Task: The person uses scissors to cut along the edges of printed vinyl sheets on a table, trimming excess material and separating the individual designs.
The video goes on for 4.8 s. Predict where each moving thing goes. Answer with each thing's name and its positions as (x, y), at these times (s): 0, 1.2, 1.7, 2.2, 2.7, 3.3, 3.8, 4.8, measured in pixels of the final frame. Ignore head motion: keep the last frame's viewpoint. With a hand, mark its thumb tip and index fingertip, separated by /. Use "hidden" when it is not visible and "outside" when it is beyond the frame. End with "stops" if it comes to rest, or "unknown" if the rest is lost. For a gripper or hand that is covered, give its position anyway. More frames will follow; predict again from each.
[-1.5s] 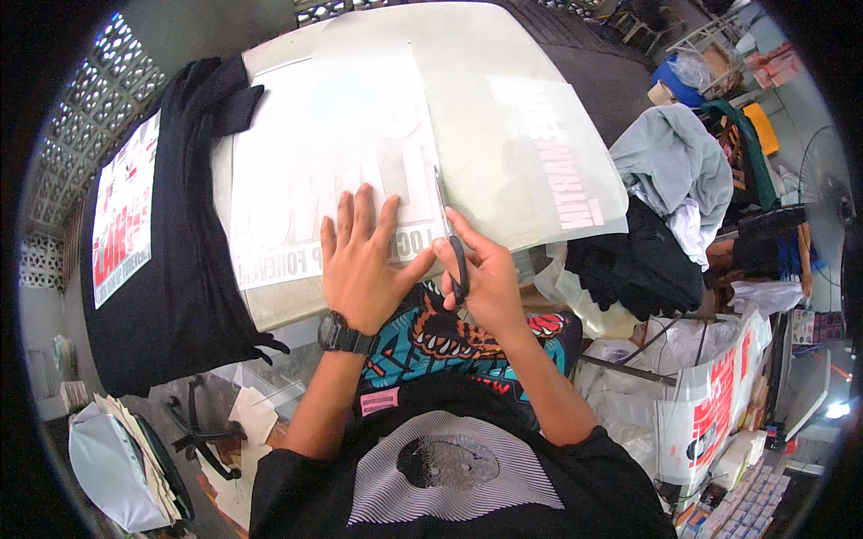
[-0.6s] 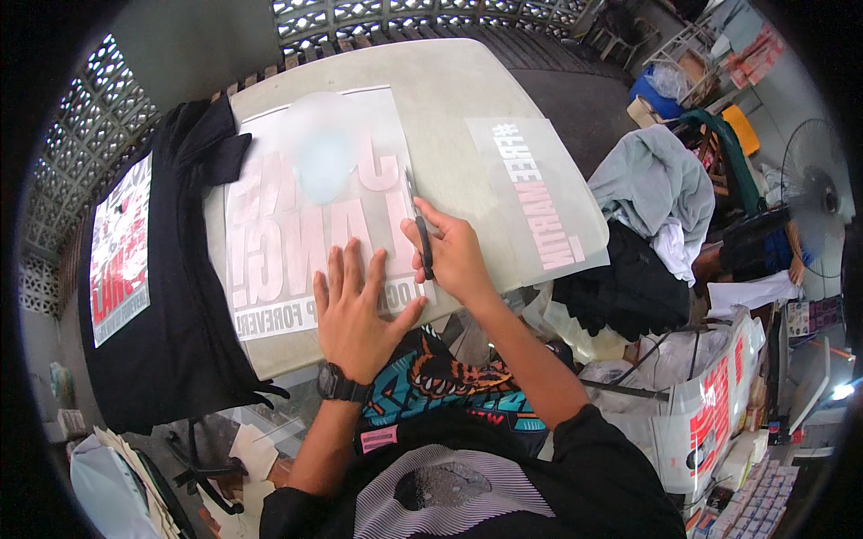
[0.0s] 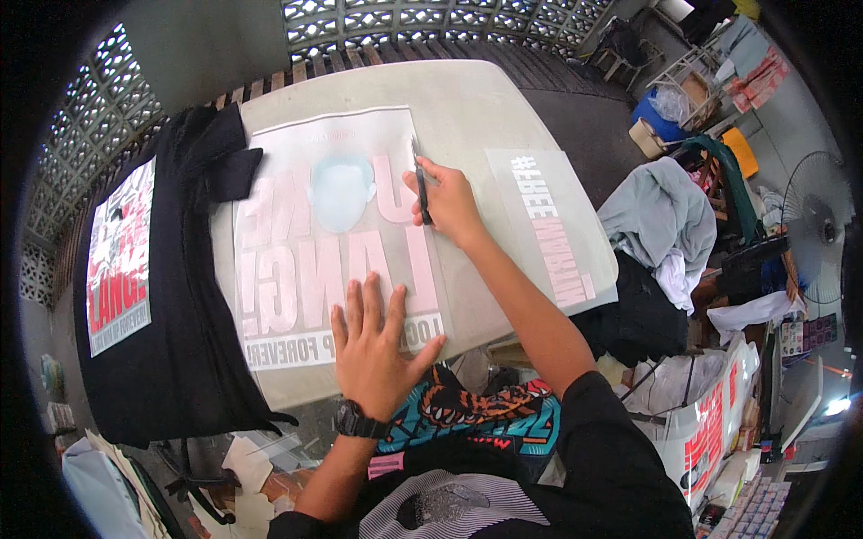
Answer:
black-handled scissors: (421, 178) (498, 354) (470, 381) (466, 400) (474, 407) (457, 387) stops
large JOKE LANG portrait vinyl sheet: (337, 240) (336, 264) (350, 249) (348, 264) (350, 265) (348, 268) (355, 267) hidden
left hand: (436, 340)/(398, 288) (312, 317)/(295, 293) (351, 303)/(330, 249) (383, 310)/(367, 271) (412, 321)/(393, 274) (414, 317)/(396, 279) (420, 320)/(398, 278) unknown
right hand: (404, 174)/(417, 160) (488, 389)/(492, 357) (469, 406)/(458, 402) (459, 449)/(454, 424) (484, 452)/(454, 418) (456, 431)/(442, 391) (458, 435)/(442, 400) (442, 418)/(447, 399)

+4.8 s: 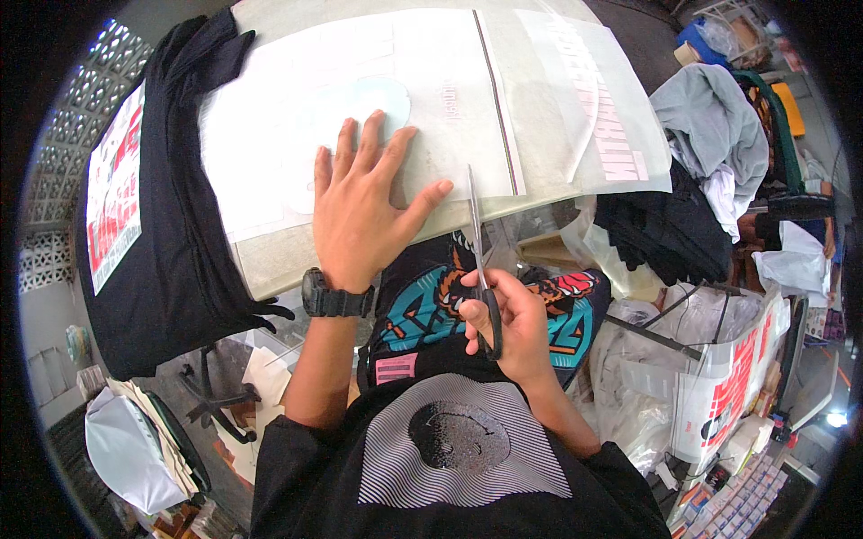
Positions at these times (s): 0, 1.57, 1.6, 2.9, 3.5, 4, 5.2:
black-handled scissors: (480, 267) (479, 211) (481, 210) (473, 148) (471, 117) (461, 58) (537, 228)
large JOKE LANG portrait vinyl sheet: hidden (347, 120) (351, 119) (342, 116) (335, 119) (334, 114) (384, 73)
right hand: (456, 304)/(465, 283) (452, 234)/(475, 191) (452, 231)/(475, 189) (445, 149)/(465, 130) (443, 112)/(465, 102) (428, 43)/(457, 50) (519, 273)/(532, 234)

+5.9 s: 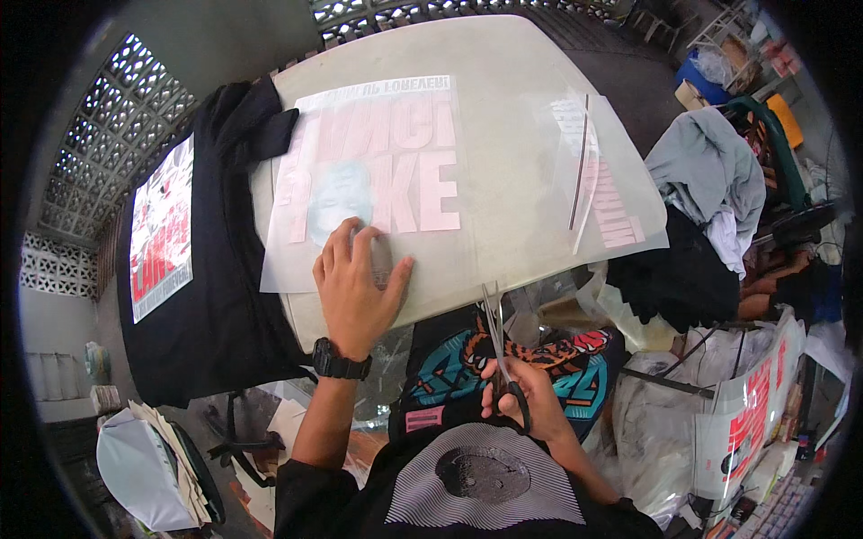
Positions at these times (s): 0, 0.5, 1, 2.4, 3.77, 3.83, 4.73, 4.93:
black-handled scissors: (500, 358) (503, 368) (491, 344) (494, 343) (484, 271) (484, 270) (477, 214) (475, 205)
large JOKE LANG portrait vinyl sheet: (367, 186) (370, 193) (380, 199) (373, 202) (374, 194) (375, 193) hidden hidden
left hand: (401, 263)/(374, 233) (435, 265)/(411, 219) (453, 270)/(431, 222) (464, 274)/(430, 222) stops
right hand: (490, 400)/(486, 376) (501, 403)/(488, 385) (474, 378)/(476, 357) (471, 371)/(480, 358) (463, 286)/(483, 252) (460, 280)/(482, 245) (452, 217)/(475, 192) (450, 205)/(472, 191)

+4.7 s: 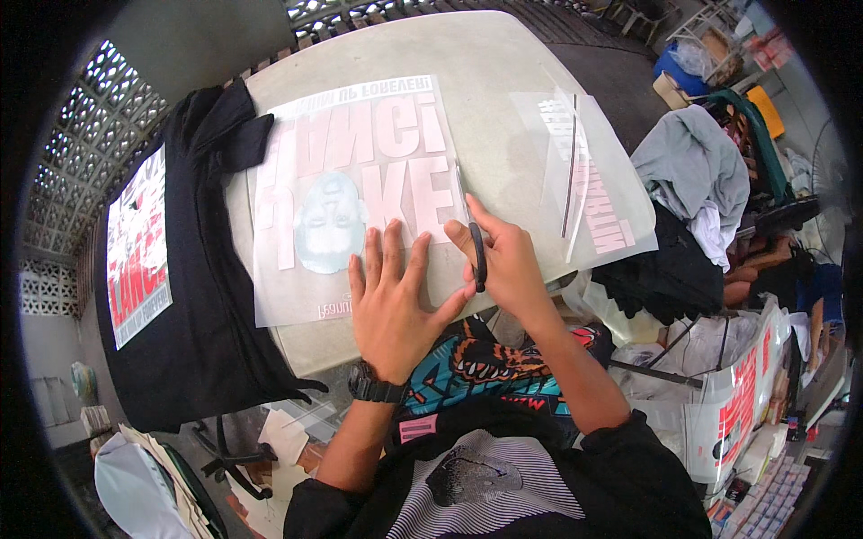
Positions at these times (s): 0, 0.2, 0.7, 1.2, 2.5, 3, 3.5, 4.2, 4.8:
black-handled scissors: (471, 224) (468, 214) (464, 190) (460, 164) (492, 233) (533, 387) (527, 347) (549, 385) hidden
large JOKE LANG portrait vinyl sheet: hidden hidden (352, 184) (335, 184) (355, 202) (429, 180) (429, 180) (429, 180) hidden
vinyl offcut strip with black line: (570, 164) (570, 164) (570, 164) (570, 164) (570, 164) (570, 164) (595, 135) (590, 179) (613, 527)
right hand: (446, 229)/(466, 199) (443, 216)/(462, 198) (439, 187)/(456, 172) (435, 158)/(452, 149) (517, 273)/(524, 212) (528, 398)/(534, 371) (514, 368)/(525, 344) (534, 396)/(536, 383) (542, 379)/(549, 361)

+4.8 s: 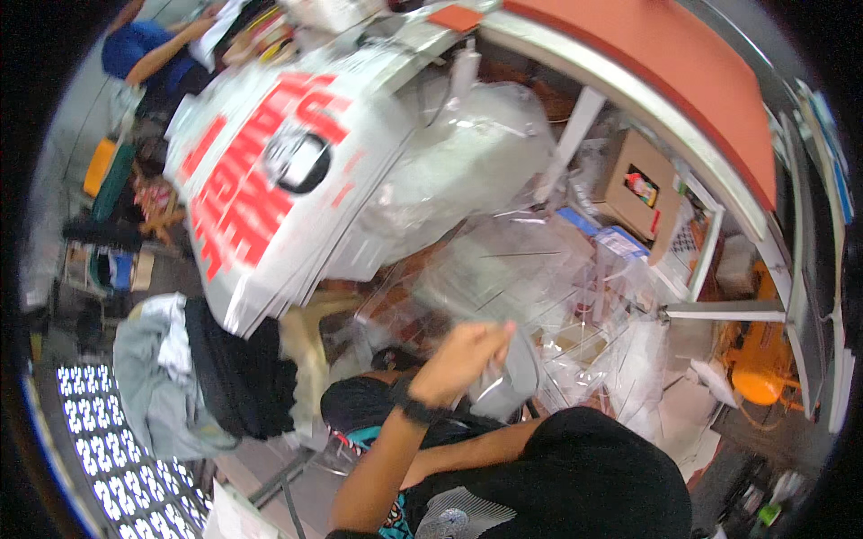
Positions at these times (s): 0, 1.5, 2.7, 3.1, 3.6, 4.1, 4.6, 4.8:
small #FREEMARTIN vinyl sheet: (249, 530) (249, 530) outside outside stops
left hand: (507, 328)/(494, 360) outside outside outside stops
right hand: (381, 492)/(367, 486) outside/(321, 538) outside outside stops

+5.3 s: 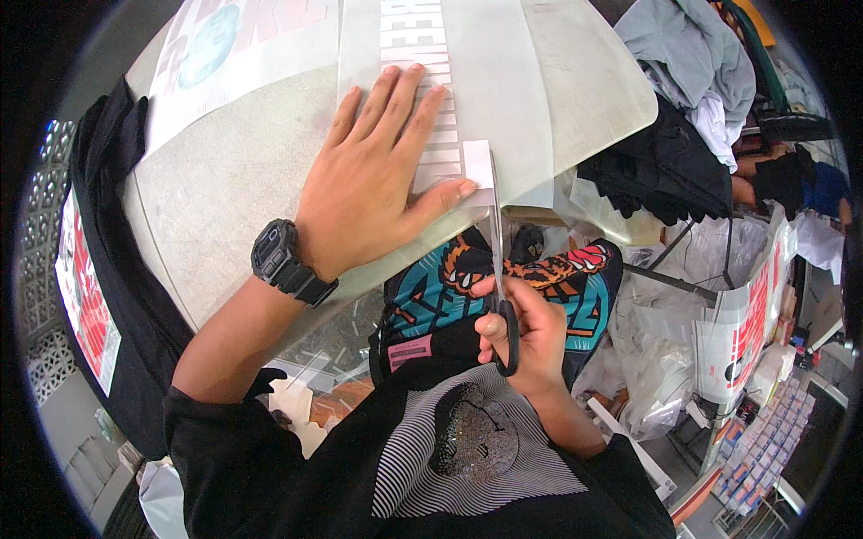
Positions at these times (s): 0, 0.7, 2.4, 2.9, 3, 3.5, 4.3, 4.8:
black-handled scissors: (499, 276) (501, 257) (479, 74) (477, 45) (479, 72) (497, 247) (482, 300) (484, 279)
small #FREEMARTIN vinyl sheet: (427, 78) (427, 72) (422, 51) (414, 59) (419, 60) (283, 147) (281, 203) (283, 204)
wide clear vinyl offcut: hidden hidden hidden (504, 38) (534, 55) (556, 65) stops
left hand: (460, 182)/(439, 86) (463, 186)/(441, 85) (467, 200)/(432, 101) (462, 203)/(437, 104) (439, 201)/(427, 107) (319, 180)/(290, 138) (390, 193)/(374, 141) (394, 190)/(373, 136)
right hand: (463, 322)/(477, 288) (463, 299)/(503, 221) (445, 69)/(472, 55) (482, 70)/(486, 13) (518, 103)/(512, 50) (486, 323)/(491, 266) (474, 356)/(464, 317) (479, 329)/(466, 293)

